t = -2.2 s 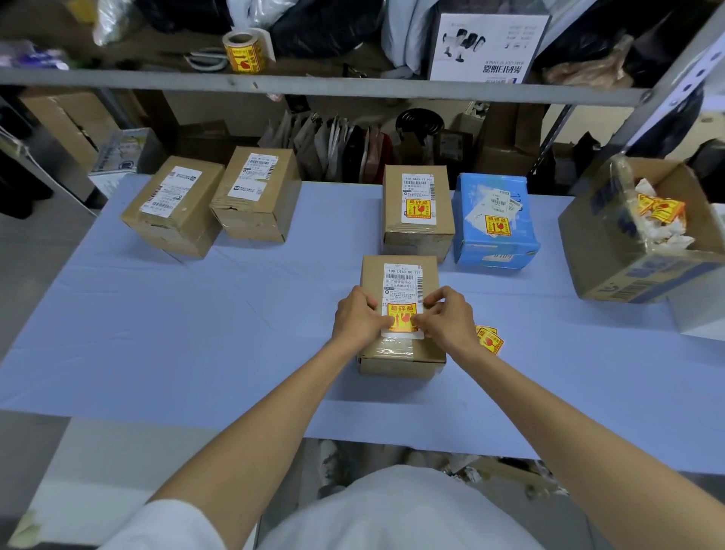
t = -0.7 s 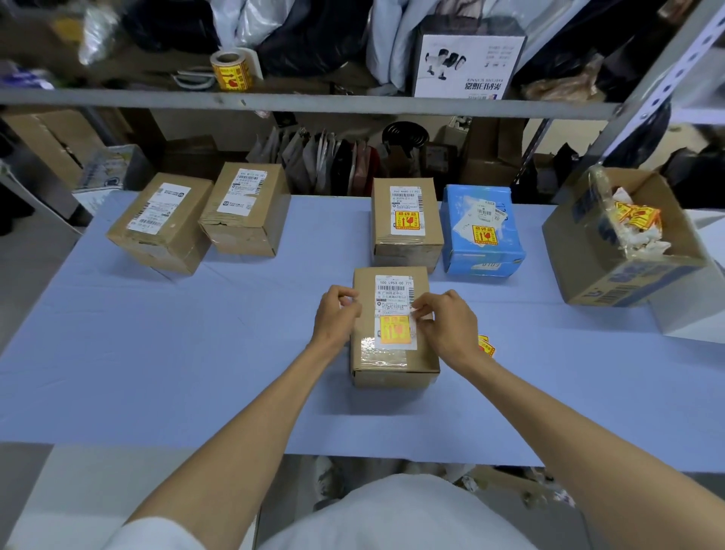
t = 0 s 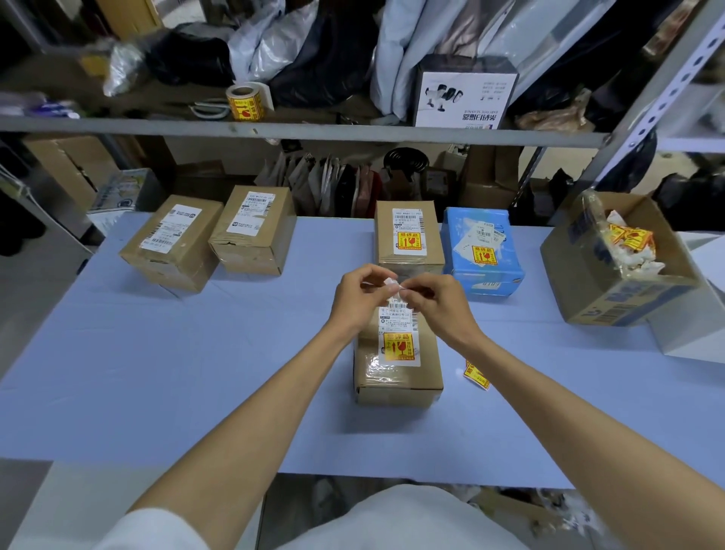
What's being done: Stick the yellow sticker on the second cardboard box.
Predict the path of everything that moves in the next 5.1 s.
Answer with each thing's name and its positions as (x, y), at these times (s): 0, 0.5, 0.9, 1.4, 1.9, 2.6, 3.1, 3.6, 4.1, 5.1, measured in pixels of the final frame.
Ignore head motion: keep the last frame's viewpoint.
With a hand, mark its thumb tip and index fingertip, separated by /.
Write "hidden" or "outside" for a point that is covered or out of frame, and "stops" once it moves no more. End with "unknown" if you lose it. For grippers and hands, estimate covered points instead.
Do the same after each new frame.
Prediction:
brown cardboard box with shipping label: (397, 349) (397, 349) (397, 349) (397, 349) (397, 349) (397, 349) (397, 349) (397, 349) (397, 349) (342, 318)
white sticker backing paper: (392, 285) (401, 294) (401, 291) (423, 292) (476, 271) (679, 233) hidden hidden hidden hidden
left hand: (396, 283)/(394, 277) (397, 286)/(403, 283) (400, 288)/(406, 291) (420, 272)/(423, 280) (471, 264)/(470, 268) (650, 230)/(647, 225) (609, 221)/(610, 211) (456, 228)/(457, 211) (374, 304)/(359, 274) (325, 316)/(301, 291)
right hand: (400, 291)/(396, 292) (401, 289)/(402, 284) (401, 285)/(402, 282) (419, 290)/(419, 288) (476, 267)/(477, 272) (686, 239)/(678, 236) (657, 230)/(652, 227) (493, 229)/(488, 223) (416, 288)/(413, 276) (351, 321)/(370, 295)

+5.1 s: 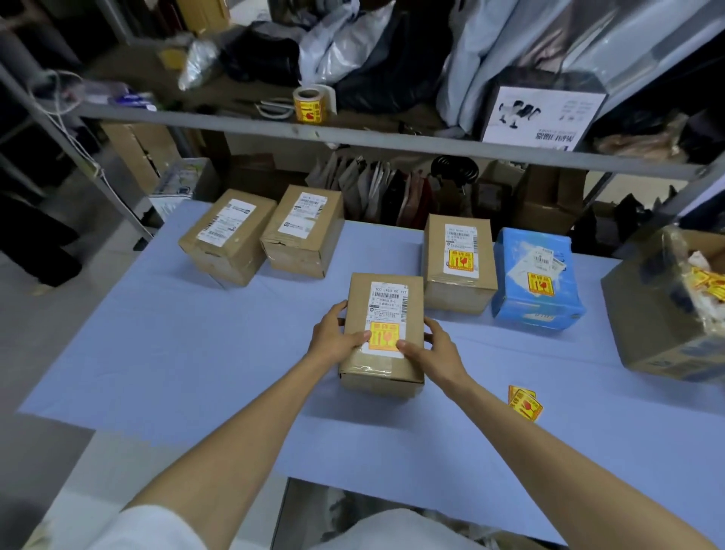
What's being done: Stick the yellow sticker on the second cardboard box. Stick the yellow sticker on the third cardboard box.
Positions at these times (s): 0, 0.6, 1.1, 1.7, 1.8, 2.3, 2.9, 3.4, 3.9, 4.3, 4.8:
brown cardboard box with shipping label: (384, 333) (381, 254) stops
brown cardboard box with torn label: (304, 230) (304, 230) (304, 230) (304, 230) (304, 230) (309, 233) (300, 243) (310, 323) (417, 353) (439, 364) (441, 363)
left hand: (371, 332)/(348, 302) (367, 261)/(354, 235) (371, 260)/(361, 232) (284, 239)/(283, 224) (280, 238)/(277, 219) (299, 226)/(278, 207) (278, 242)/(267, 218) (287, 339)/(274, 302) (401, 376)/(385, 328) (425, 384)/(409, 328) (427, 372)/(412, 326)
right hand: (397, 341)/(418, 316) (387, 258)/(403, 244) (392, 260)/(406, 248) (349, 244)/(353, 230) (337, 241)/(343, 228) (304, 232)/(326, 220) (297, 252)/(319, 225) (315, 340)/(329, 292) (430, 378)/(451, 327) (455, 386)/(479, 339) (498, 378)/(504, 362)

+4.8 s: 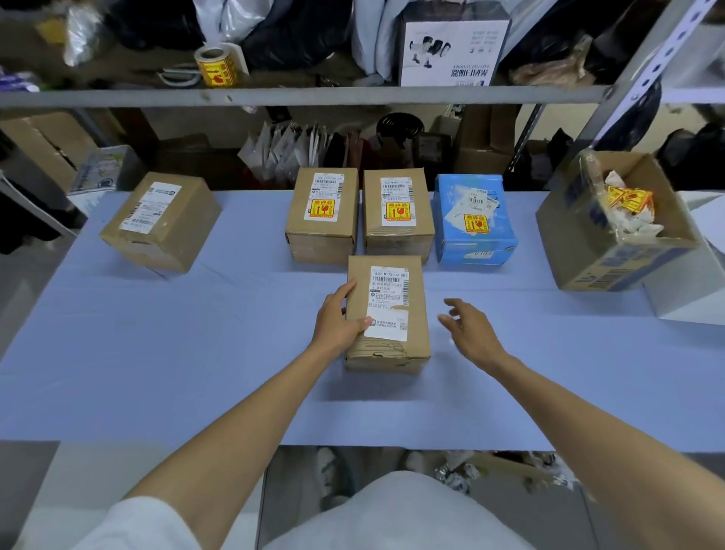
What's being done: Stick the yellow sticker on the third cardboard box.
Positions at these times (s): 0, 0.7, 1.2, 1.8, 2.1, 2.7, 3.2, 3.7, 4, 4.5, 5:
yellow fragile sticker: hidden (473, 337) (479, 333) (416, 278) (384, 270) (389, 275) (393, 270) (394, 268) (395, 265) (397, 258) (386, 264)
left hand: (371, 320)/(353, 280) (367, 317)/(354, 281) (367, 317)/(355, 281) (386, 286)/(378, 266) (381, 265)/(379, 264) (372, 268)/(373, 269) (375, 265)/(375, 271) (376, 262)/(376, 270) (376, 261)/(378, 269) (381, 258)/(383, 263) (383, 255)/(385, 258)
right hand: (441, 315)/(447, 300) (476, 345)/(484, 332) (486, 330)/(491, 324) (421, 278)/(425, 272) (388, 267)/(392, 264) (376, 272)/(381, 268) (382, 266)/(386, 265) (385, 264)/(388, 261) (385, 263)/(390, 258) (385, 260)/(398, 251) (381, 257)/(380, 256)

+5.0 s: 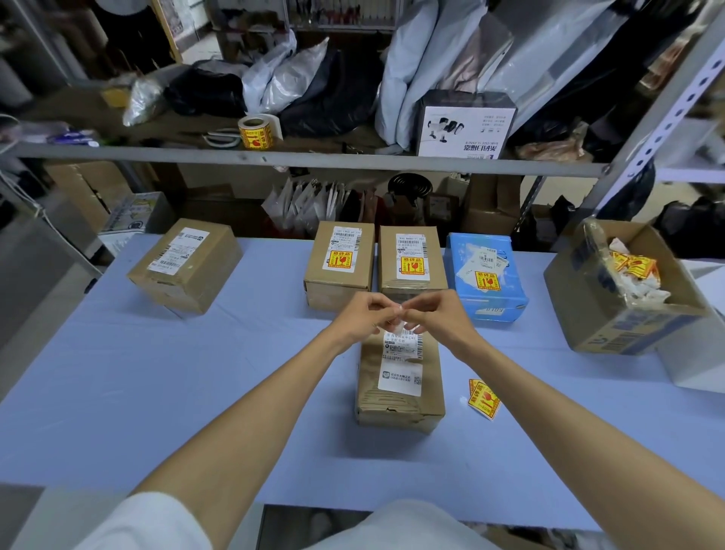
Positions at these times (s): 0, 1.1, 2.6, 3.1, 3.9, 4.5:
yellow fragile sticker: (403, 318) (395, 313) (409, 312) (421, 317) (409, 306) (404, 334)
left hand: (401, 308)/(403, 311) (390, 295)/(388, 306) (378, 320)/(398, 318) (423, 321)/(418, 321) (400, 299)/(397, 304) (400, 335)/(384, 328)
right hand: (399, 310)/(398, 309) (408, 304)/(404, 311) (427, 307)/(422, 310) (429, 315)/(424, 321) (423, 308)/(419, 312) (416, 334)/(419, 336)

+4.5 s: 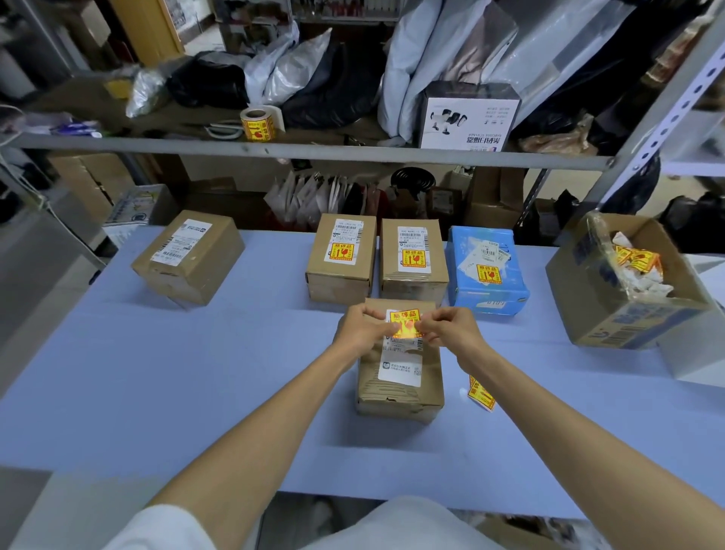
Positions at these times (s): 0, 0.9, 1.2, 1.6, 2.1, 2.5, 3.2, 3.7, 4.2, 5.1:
yellow fragile sticker: (404, 324) (399, 363) stops
white sticker backing paper: hidden hidden hidden hidden hidden (396, 319) (399, 304) (411, 291) (418, 283) (487, 281)
left hand: (401, 325)/(385, 318) (389, 363)/(378, 355) (391, 365)/(374, 356) (399, 371)/(389, 337) (391, 358)/(382, 336) (393, 327)/(401, 308) (403, 289)/(405, 298) (408, 288)/(407, 283) (413, 279)/(416, 279) (487, 275)/(485, 280)
right hand: (416, 325)/(419, 327) (410, 365)/(415, 365) (408, 367)/(419, 365) (401, 373)/(402, 356) (413, 365)/(408, 353) (393, 328)/(391, 309) (403, 306)/(404, 304) (408, 291)/(405, 280) (414, 281)/(415, 280) (495, 278)/(488, 281)

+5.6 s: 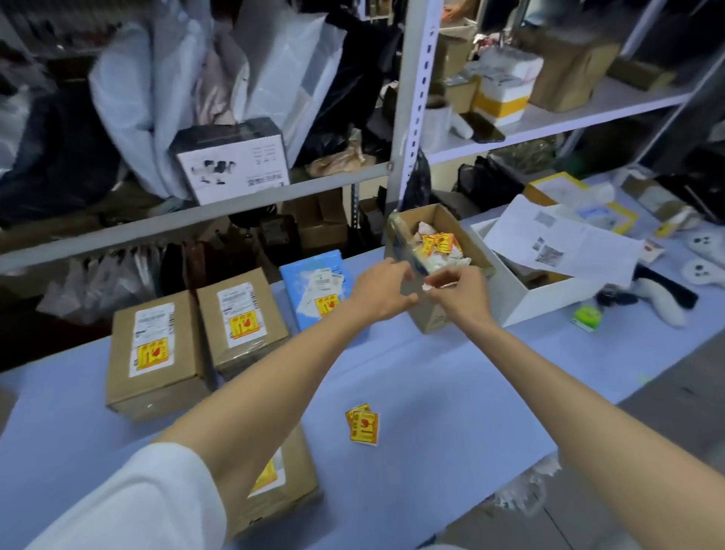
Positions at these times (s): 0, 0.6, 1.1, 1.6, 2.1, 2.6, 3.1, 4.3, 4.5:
brown cardboard box with torn label: (272, 476) (272, 476) (272, 476) (272, 476) (259, 451) (245, 463) (75, 538) (57, 391) (62, 389)
white sticker backing paper: (427, 287) (443, 242) hidden hidden hidden hidden hidden hidden hidden
left hand: (416, 294)/(409, 277) (427, 247)/(417, 229) (332, 273)/(315, 255) (233, 388)/(215, 372) (252, 474)/(206, 442) (235, 497)/(186, 463) outside (17, 418)/outside (20, 418)/outside
right hand: (427, 291)/(426, 284) (440, 246)/(437, 231) (343, 272)/(337, 255) (259, 363)/(249, 342) (273, 446)/(285, 415) (257, 474)/(268, 411) (76, 547)/(94, 470) (46, 405)/(65, 363) (55, 403)/(82, 358)

